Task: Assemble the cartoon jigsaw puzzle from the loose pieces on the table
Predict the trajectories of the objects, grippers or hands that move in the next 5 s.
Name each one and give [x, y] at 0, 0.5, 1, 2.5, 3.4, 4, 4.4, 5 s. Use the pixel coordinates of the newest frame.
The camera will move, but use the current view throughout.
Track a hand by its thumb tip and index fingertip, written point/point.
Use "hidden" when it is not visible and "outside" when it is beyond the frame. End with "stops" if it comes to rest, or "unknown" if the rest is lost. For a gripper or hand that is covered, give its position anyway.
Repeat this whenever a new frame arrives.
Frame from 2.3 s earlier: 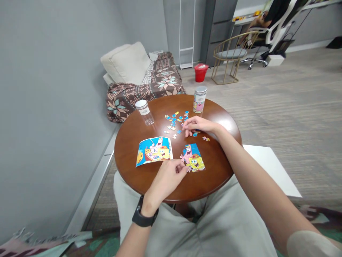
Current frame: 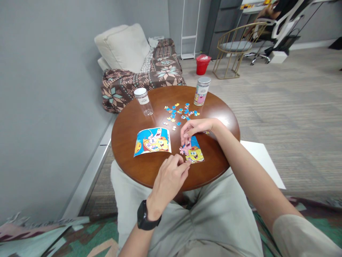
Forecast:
left hand: [186, 167]/[190, 164] [185, 166]/[190, 163] [185, 165]/[189, 158] [186, 166]/[186, 165] [184, 163]/[186, 164] [185, 162]/[186, 163] [185, 165]/[187, 160] [182, 162]/[183, 163]

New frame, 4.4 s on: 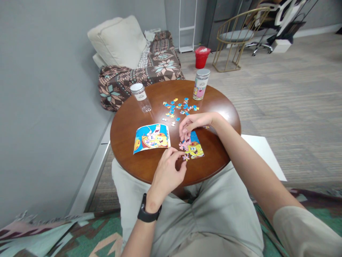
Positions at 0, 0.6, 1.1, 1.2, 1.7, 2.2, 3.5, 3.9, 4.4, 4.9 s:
pink jigsaw piece: [185, 158] [184, 157] [181, 151] [182, 151] [181, 151] [182, 151] [181, 148] stops
left hand: [184, 161]/[187, 156] [181, 157]/[183, 159] [181, 154]/[183, 152] [182, 154]/[183, 151] [181, 158]/[187, 154] [181, 159]/[187, 154] [174, 128]/[170, 131] [186, 147]/[180, 133] [187, 148]/[189, 134] [163, 118]/[163, 120]
right hand: [184, 134]/[181, 139] [184, 134]/[181, 139] [184, 135]/[181, 139] [183, 135]/[181, 139] [183, 134]/[181, 139] [183, 135]/[181, 139] [180, 108]/[183, 112] [183, 105]/[185, 110] [189, 101]/[190, 106] [192, 101]/[192, 105]

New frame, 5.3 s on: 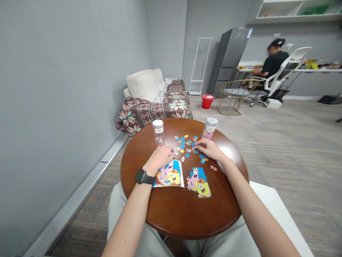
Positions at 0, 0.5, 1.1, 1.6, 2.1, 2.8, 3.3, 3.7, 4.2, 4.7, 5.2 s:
pink and orange jigsaw piece: [183, 158] [183, 158] [184, 158] [184, 160] [184, 161] [184, 163] [186, 162] [186, 160] [185, 160] [187, 160] [193, 194]
left hand: [173, 154]/[172, 155] [182, 161]/[179, 157] [180, 159]/[178, 156] [180, 159]/[178, 156] [179, 157]/[178, 158] [179, 158]/[178, 158] [184, 160]/[182, 162] [186, 160]/[182, 162] [184, 159]/[181, 160] [188, 161]/[189, 163] [193, 199]/[196, 202]
right hand: [196, 147]/[194, 146] [187, 159]/[183, 154] [185, 160]/[184, 159] [185, 160]/[186, 160] [185, 161]/[184, 160] [186, 163]/[186, 164] [186, 161]/[186, 155] [186, 160]/[186, 156] [186, 161]/[187, 156] [187, 158]/[186, 156] [187, 158]/[187, 158]

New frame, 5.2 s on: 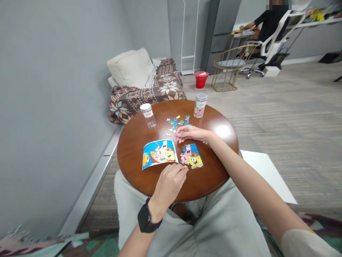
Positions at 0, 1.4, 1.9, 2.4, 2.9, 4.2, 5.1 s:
left hand: [185, 171]/[188, 173] [184, 170]/[188, 169] [166, 120]/[169, 122] [168, 131]/[167, 139] [170, 133]/[164, 143] [168, 133]/[163, 142] [166, 133]/[168, 134]
right hand: [177, 136]/[177, 137] [177, 139]/[176, 139] [183, 121]/[185, 122] [188, 118]/[188, 123] [192, 119]/[190, 123] [197, 114]/[196, 124] [197, 126]/[198, 133]

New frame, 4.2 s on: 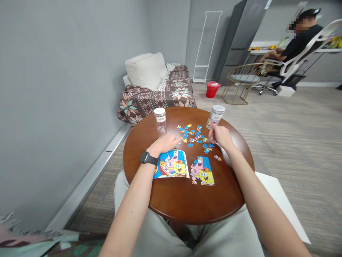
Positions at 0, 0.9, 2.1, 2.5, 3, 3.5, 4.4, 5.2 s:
left hand: [179, 142]/[173, 150] [177, 140]/[178, 141] [176, 141]/[179, 139] [176, 141]/[179, 139] stops
right hand: [212, 126]/[209, 137] [209, 139]/[210, 146] [205, 135]/[200, 132] [206, 137]/[202, 134] [205, 139]/[201, 137] [210, 140]/[204, 137] [205, 142]/[205, 141] [202, 139]/[202, 140]

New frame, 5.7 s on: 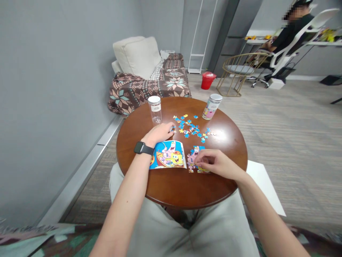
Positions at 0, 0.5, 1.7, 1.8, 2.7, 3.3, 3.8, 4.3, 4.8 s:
multicolored jigsaw piece: [195, 163] [194, 166] [214, 146] [215, 147] [214, 148] [215, 150] [212, 151] stops
right hand: [196, 163]/[194, 164] [198, 166]/[195, 169] [216, 145]/[211, 143] [217, 146]/[213, 145] [216, 149]/[212, 146] [217, 149]/[213, 147] [215, 150]/[213, 148] stops

